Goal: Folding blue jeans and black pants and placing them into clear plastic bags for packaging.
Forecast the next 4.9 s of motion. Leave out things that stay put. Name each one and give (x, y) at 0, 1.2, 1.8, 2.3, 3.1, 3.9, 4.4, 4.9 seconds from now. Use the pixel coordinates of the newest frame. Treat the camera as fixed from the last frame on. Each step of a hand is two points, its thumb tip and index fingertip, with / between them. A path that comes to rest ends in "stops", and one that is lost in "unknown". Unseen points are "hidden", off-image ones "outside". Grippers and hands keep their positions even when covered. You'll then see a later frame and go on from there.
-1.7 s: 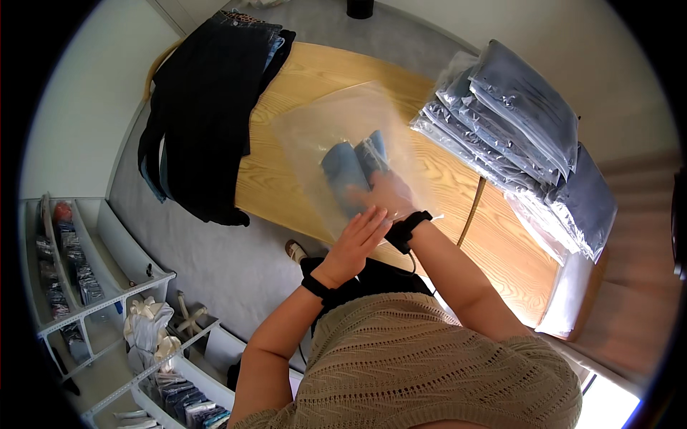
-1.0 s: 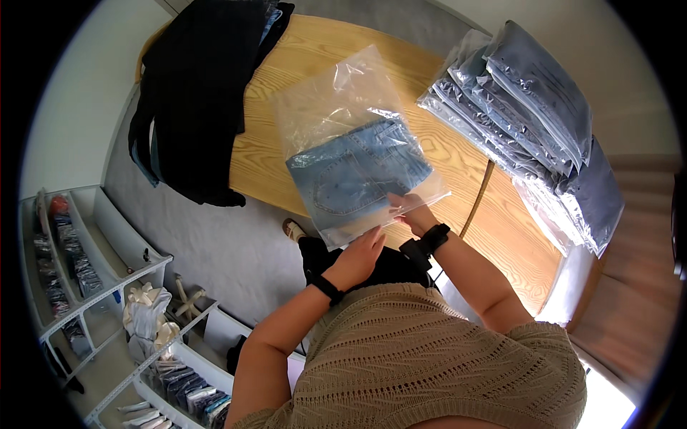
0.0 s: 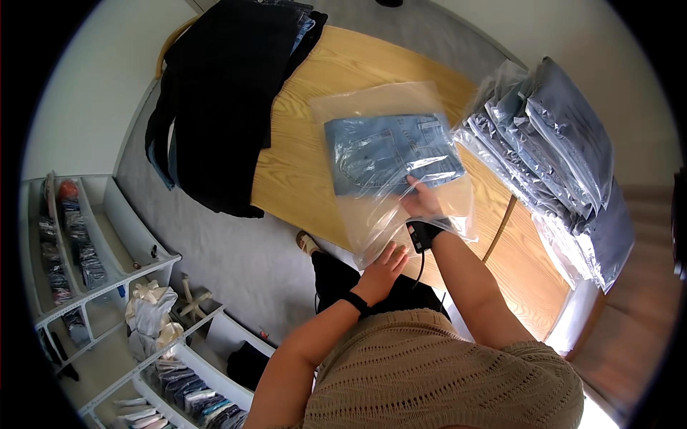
folded light blue jeans: (393, 153) (376, 121) (382, 151) (381, 160) (401, 243) (381, 172) stops
clear plastic bag: (393, 169) (390, 177) (382, 202) (383, 208) (394, 248) (383, 209) (382, 208) (377, 197)
left hand: (393, 275)/(406, 257) (351, 286)/(347, 285) (325, 262)/(321, 270) (313, 215)/(321, 221) (275, 197)/(275, 224) (300, 231)/(306, 212) (330, 232)/(344, 220) (307, 208)/(318, 221)
right hand: (409, 173)/(394, 171) (455, 264)/(444, 260) (448, 265)/(448, 266) (441, 204)/(435, 208) (508, 197)/(488, 217) (464, 222)/(463, 203) (438, 219)/(427, 203) (443, 195)/(436, 203)

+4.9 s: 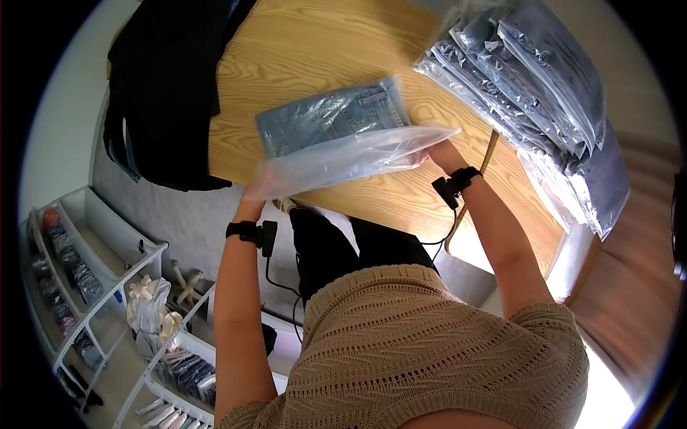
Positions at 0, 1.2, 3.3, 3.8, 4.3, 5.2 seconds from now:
folded light blue jeans: (332, 121) (332, 121) (332, 121) (332, 121) (340, 133) (349, 166)
clear plastic bag: (343, 143) (340, 128) (345, 126) (345, 126) (340, 125) (349, 153)
left hand: (270, 166)/(285, 177) (277, 173)/(285, 183) (332, 161)/(328, 131) (305, 160)/(303, 136) (288, 191)/(295, 161) (284, 186)/(276, 165)
right hand: (416, 134)/(410, 143) (420, 140)/(424, 142) (338, 155)/(336, 131) (434, 135)/(448, 122) (407, 139)/(409, 137) (425, 164)/(429, 128)

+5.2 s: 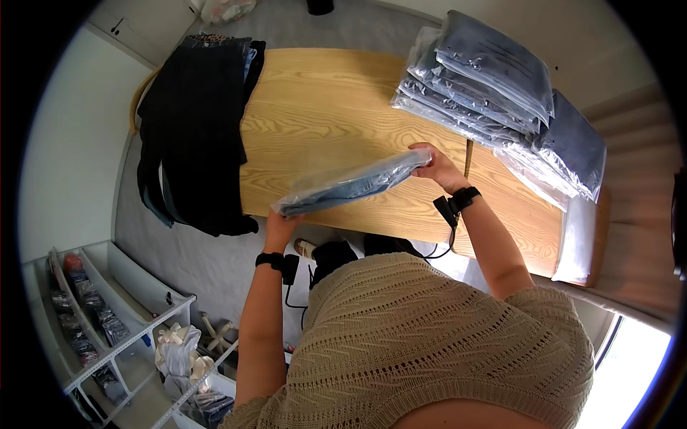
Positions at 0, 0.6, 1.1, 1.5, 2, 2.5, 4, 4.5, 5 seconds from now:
folded light blue jeans: (352, 184) (350, 172) (360, 183) (362, 184) (361, 183) (359, 180) (359, 180) (359, 183) (405, 150)
clear plastic bag: (352, 181) (350, 172) (360, 184) (362, 185) (361, 185) (360, 183) (360, 183) (360, 186) (406, 156)
left hand: (304, 216)/(296, 201) (302, 198)/(295, 191) (316, 206)/(310, 203) (321, 225)/(312, 217) (319, 218)/(317, 225) (308, 212)/(295, 208) (338, 199)/(337, 175) (315, 201)/(310, 199) (316, 159)/(317, 156)
right hand: (411, 175)/(409, 148) (405, 172)/(407, 153) (406, 193)/(416, 173) (414, 211)/(418, 197) (413, 206)/(415, 204) (423, 195)/(429, 180) (369, 199)/(362, 174) (401, 190)/(406, 186) (464, 170)/(462, 163)

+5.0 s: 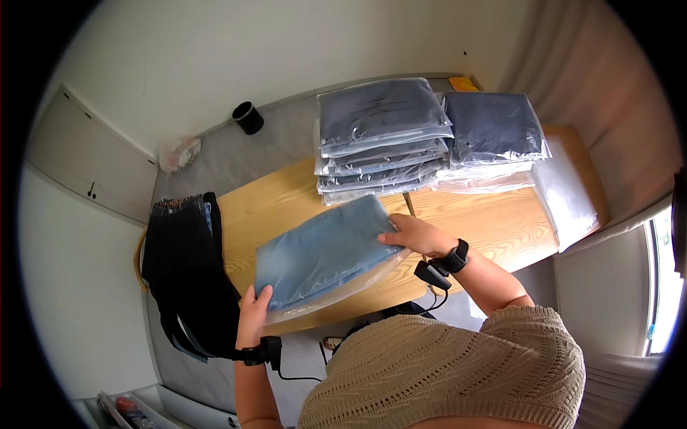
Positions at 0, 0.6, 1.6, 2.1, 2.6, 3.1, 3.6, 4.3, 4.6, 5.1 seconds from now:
folded light blue jeans: (325, 252) (375, 88) (378, 102) stops
clear plastic bag: (327, 257) (376, 92) (379, 105) stops
black cargo pants: (193, 281) (193, 281) (193, 281) (193, 281) (205, 295) (177, 319) (203, 313) (214, 309) (205, 338) (352, 402)
left hand: (270, 288)/(273, 284) (312, 109)/(305, 118) (276, 211)/(274, 209) (229, 316)/(226, 312) (204, 319)/(194, 322) (189, 317)/(197, 325) (182, 301)/(176, 296) (184, 280)/(186, 280) (199, 313)/(202, 306) outside/(324, 416)
right hand: (381, 239)/(384, 230) (435, 94)/(440, 91) (454, 135)/(454, 132) (422, 218)/(418, 216) (298, 290)/(297, 287) (247, 310)/(246, 306) (235, 319)/(234, 315) (266, 340)/(265, 335) (298, 346)/(294, 335) (409, 340)/(413, 314)

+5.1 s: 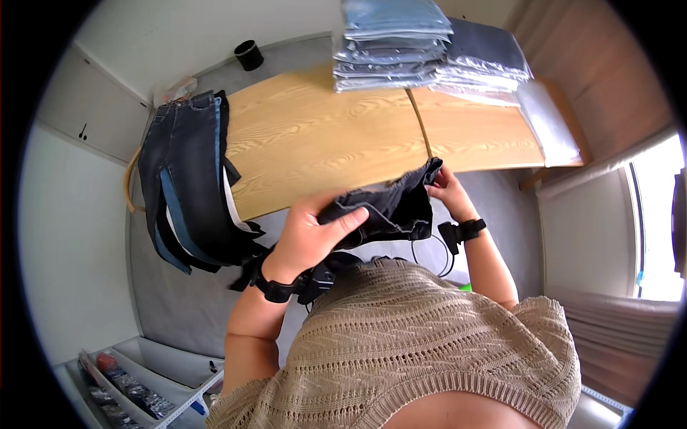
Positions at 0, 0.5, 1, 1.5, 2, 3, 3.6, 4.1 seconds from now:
black cargo pants: (381, 212) (428, 209) (423, 181) (422, 178) (420, 189) (431, 212) (402, 165) (300, 152)
left hand: (364, 214)/(361, 191) (341, 166)/(329, 166) (351, 121)/(349, 122) (431, 149)/(419, 125) (420, 138)/(416, 141) (418, 172)/(453, 124) (416, 105)/(424, 76) unknown
right hand: (424, 188)/(426, 166) (513, 197)/(507, 187) (508, 157)/(503, 149) (437, 163)/(438, 170) (434, 169)/(438, 164) (447, 188)/(453, 183) (441, 218)/(441, 197) (399, 210)/(400, 201)

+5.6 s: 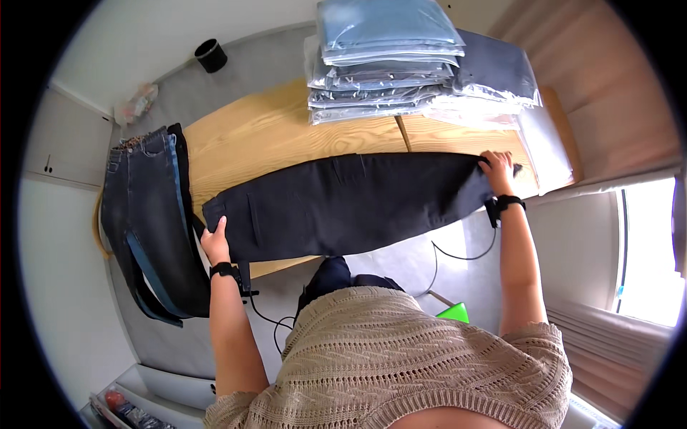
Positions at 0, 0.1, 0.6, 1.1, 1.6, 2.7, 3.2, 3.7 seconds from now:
black cargo pants: (343, 204) (338, 200) (342, 195) (341, 197) (361, 184) (348, 192) stops
left hand: (223, 218)/(218, 226) (222, 216)/(216, 227) (214, 220)/(197, 224) (313, 257)/(307, 233) (342, 235)/(335, 224) (330, 230)/(336, 212) (344, 258)/(355, 235) (344, 255)/(348, 230)
right hand: (482, 164)/(484, 155) (468, 149)/(469, 140) (471, 177)/(478, 170) (458, 157)/(463, 162) (477, 144)/(478, 142) (370, 257)/(356, 249) (377, 247)/(361, 232) (383, 238)/(376, 216)

